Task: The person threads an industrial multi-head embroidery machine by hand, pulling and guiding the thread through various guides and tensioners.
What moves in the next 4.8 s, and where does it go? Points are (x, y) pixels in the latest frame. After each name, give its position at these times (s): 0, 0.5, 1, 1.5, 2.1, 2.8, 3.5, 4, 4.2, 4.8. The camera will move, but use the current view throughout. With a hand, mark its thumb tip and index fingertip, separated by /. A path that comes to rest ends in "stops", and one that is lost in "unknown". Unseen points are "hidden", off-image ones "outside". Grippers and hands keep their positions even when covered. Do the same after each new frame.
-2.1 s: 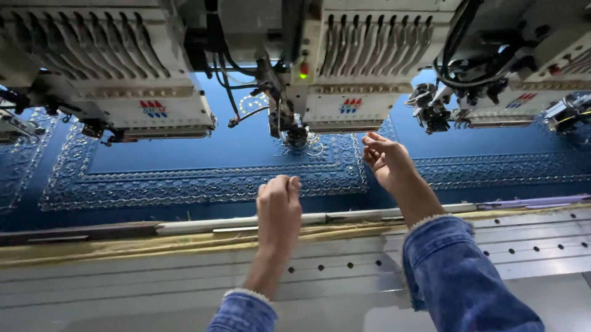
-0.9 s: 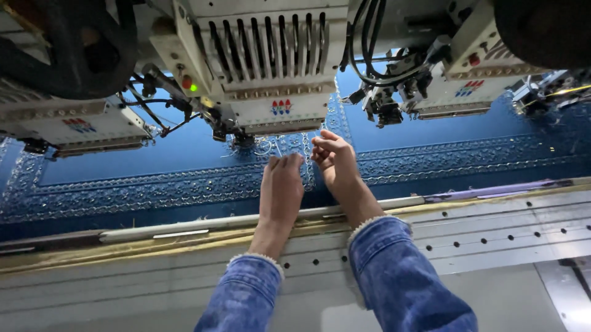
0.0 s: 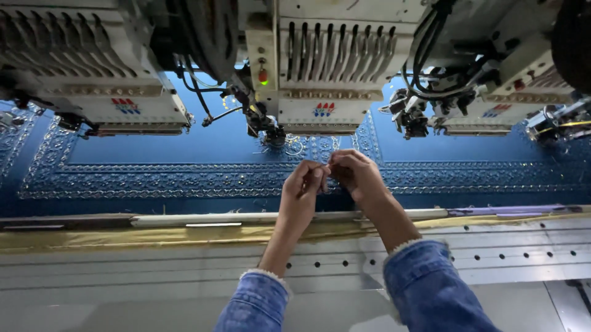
thin embroidery thread: (326, 167) (337, 154) (337, 159) (299, 172) (282, 134) (281, 135) (287, 144) (276, 137) hidden hidden
left hand: (318, 169)/(329, 173) (325, 167)/(333, 163) (324, 170)/(336, 169) (295, 174)/(302, 179) (279, 136)/(280, 129) (283, 137)/(280, 140) (289, 152)/(289, 149) (269, 141)/(276, 144) (243, 171)/(250, 178) (244, 180)/(248, 184)
right hand: (337, 157)/(333, 153) (340, 124)/(339, 134) (338, 125)/(334, 131) (333, 174)/(323, 164) (305, 189)/(300, 179) (303, 193)/(298, 182) (303, 187)/(298, 180) (305, 183)/(299, 182) (298, 189)/(296, 185) (271, 200)/(301, 181)

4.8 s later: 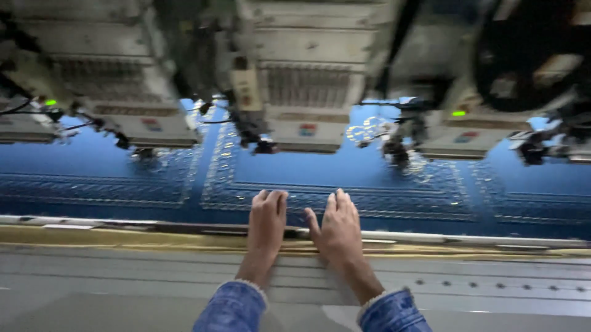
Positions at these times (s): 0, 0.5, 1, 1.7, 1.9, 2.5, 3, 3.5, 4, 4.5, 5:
thin purple embroidery thread: hidden hidden (313, 156) (307, 162) (312, 178) (299, 182) (311, 180) (296, 196) (312, 199) (313, 207) (300, 212)
left hand: (284, 193)/(286, 197) (304, 180)/(303, 179) (316, 166)/(315, 172) (304, 165)/(305, 170) (303, 177)/(301, 181) (294, 171)/(301, 180) (302, 184)/(314, 186) (288, 198)/(301, 199) (301, 198)/(311, 199) (301, 222)/(307, 233) (296, 194)/(311, 188)
right hand: (305, 211)/(331, 197) (320, 208)/(327, 195) (323, 210)/(328, 195) (325, 203)/(326, 194) (321, 173)/(319, 173) (304, 200)/(297, 195) (320, 162)/(315, 164) (307, 209)/(297, 202) (318, 191)/(315, 191) (322, 193)/(315, 182) (310, 245)/(297, 239)

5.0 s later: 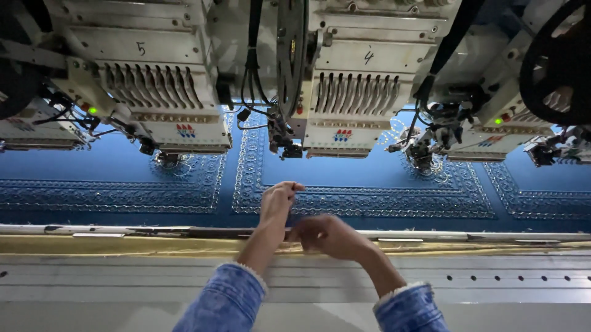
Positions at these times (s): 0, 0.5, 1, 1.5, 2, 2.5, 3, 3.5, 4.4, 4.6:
thin purple embroidery thread: (295, 210) (310, 205) (288, 216) (313, 207) (293, 206) (314, 167) (308, 164) (308, 169) (298, 195) (291, 205)
left hand: (291, 193)/(305, 186) (307, 230)/(311, 239) (288, 191)/(302, 192) (304, 226)/(303, 235) (293, 191)/(305, 194) (294, 198)/(304, 192) (293, 201)/(304, 202) (296, 201)/(305, 207) (292, 192)/(305, 189) (294, 189)/(305, 185)
right hand: (305, 242)/(292, 236) (313, 176)/(307, 173) (292, 240)/(285, 239) (316, 173)/(310, 171) (298, 228)/(298, 234) (330, 139)/(330, 133) (321, 113)/(311, 122) (319, 126)/(318, 124) (299, 211)/(298, 214) (290, 235)/(291, 233)

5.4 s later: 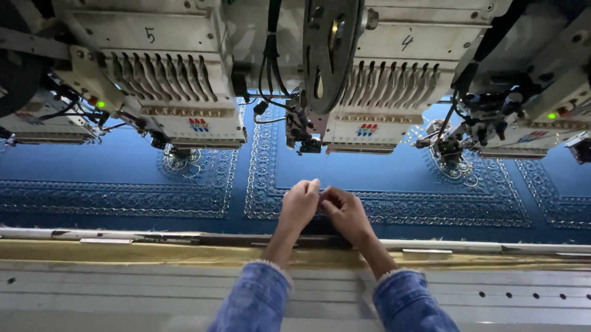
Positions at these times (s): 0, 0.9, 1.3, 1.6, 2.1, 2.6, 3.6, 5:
thin purple embroidery thread: (320, 194) (328, 199) (334, 192) (332, 188) (334, 190) (323, 187) (331, 183) (342, 196)
left hand: (319, 184)/(323, 192) (324, 179)/(336, 185) (325, 201)/(340, 205) (322, 195)/(336, 193) (331, 204)/(341, 201) (325, 201)/(330, 206) stops
right hand: (323, 201)/(314, 201) (328, 221)/(332, 221) (335, 175)/(333, 178) (341, 179)/(333, 177) (331, 165)/(328, 167) (318, 163)/(313, 171) (330, 155)/(325, 156) (357, 189)/(353, 184)

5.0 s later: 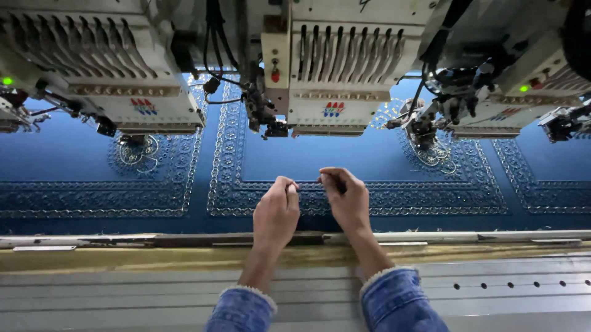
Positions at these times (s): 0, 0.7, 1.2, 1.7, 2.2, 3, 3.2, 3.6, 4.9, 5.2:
thin purple embroidery thread: (307, 184) (306, 181) (293, 182) hidden hidden hidden hidden hidden hidden hidden
left hand: (288, 186)/(297, 192) (293, 185)/(297, 187) (280, 187)/(287, 186) (249, 186)/(257, 185) (265, 180)/(272, 179) (267, 182)/(272, 183) (266, 182)/(272, 184) (263, 181)/(272, 184) (235, 142)/(248, 152) (235, 141)/(252, 149)
right hand: (324, 176)/(320, 171) (316, 181)/(312, 176) (300, 192)/(302, 183) (303, 193)/(305, 182) (327, 166)/(324, 160) (334, 139)/(342, 127) (335, 135)/(341, 125) (335, 156)/(336, 147) (268, 140)/(266, 135) (265, 130)/(270, 128)

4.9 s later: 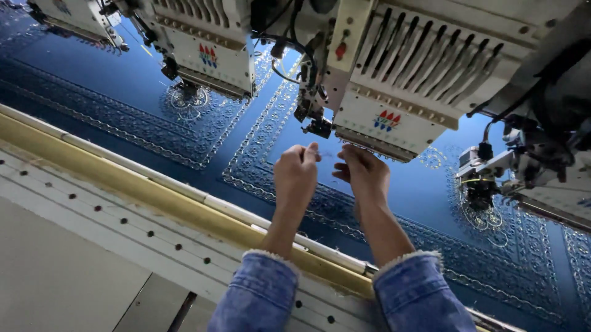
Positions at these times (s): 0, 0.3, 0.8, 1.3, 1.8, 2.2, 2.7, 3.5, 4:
thin purple embroidery thread: (328, 154) (331, 150) (332, 163) (333, 157) (329, 155) (315, 159) (304, 176) (293, 161) (295, 191)
left hand: (314, 143)/(320, 158) (314, 142)/(324, 157) (316, 151)/(322, 166) (333, 153)/(335, 153) (321, 144)/(323, 151) (305, 165)/(305, 165) (298, 167)/(308, 174) (254, 184)/(261, 179) (297, 174)/(318, 182)
right hand: (344, 153)/(342, 149) (343, 144)/(347, 144) (345, 158)/(341, 158) (336, 170)/(334, 163) (338, 172)/(336, 169) (331, 153)/(325, 149) (315, 176)/(306, 170) (334, 149)/(325, 142) (290, 217)/(280, 209)

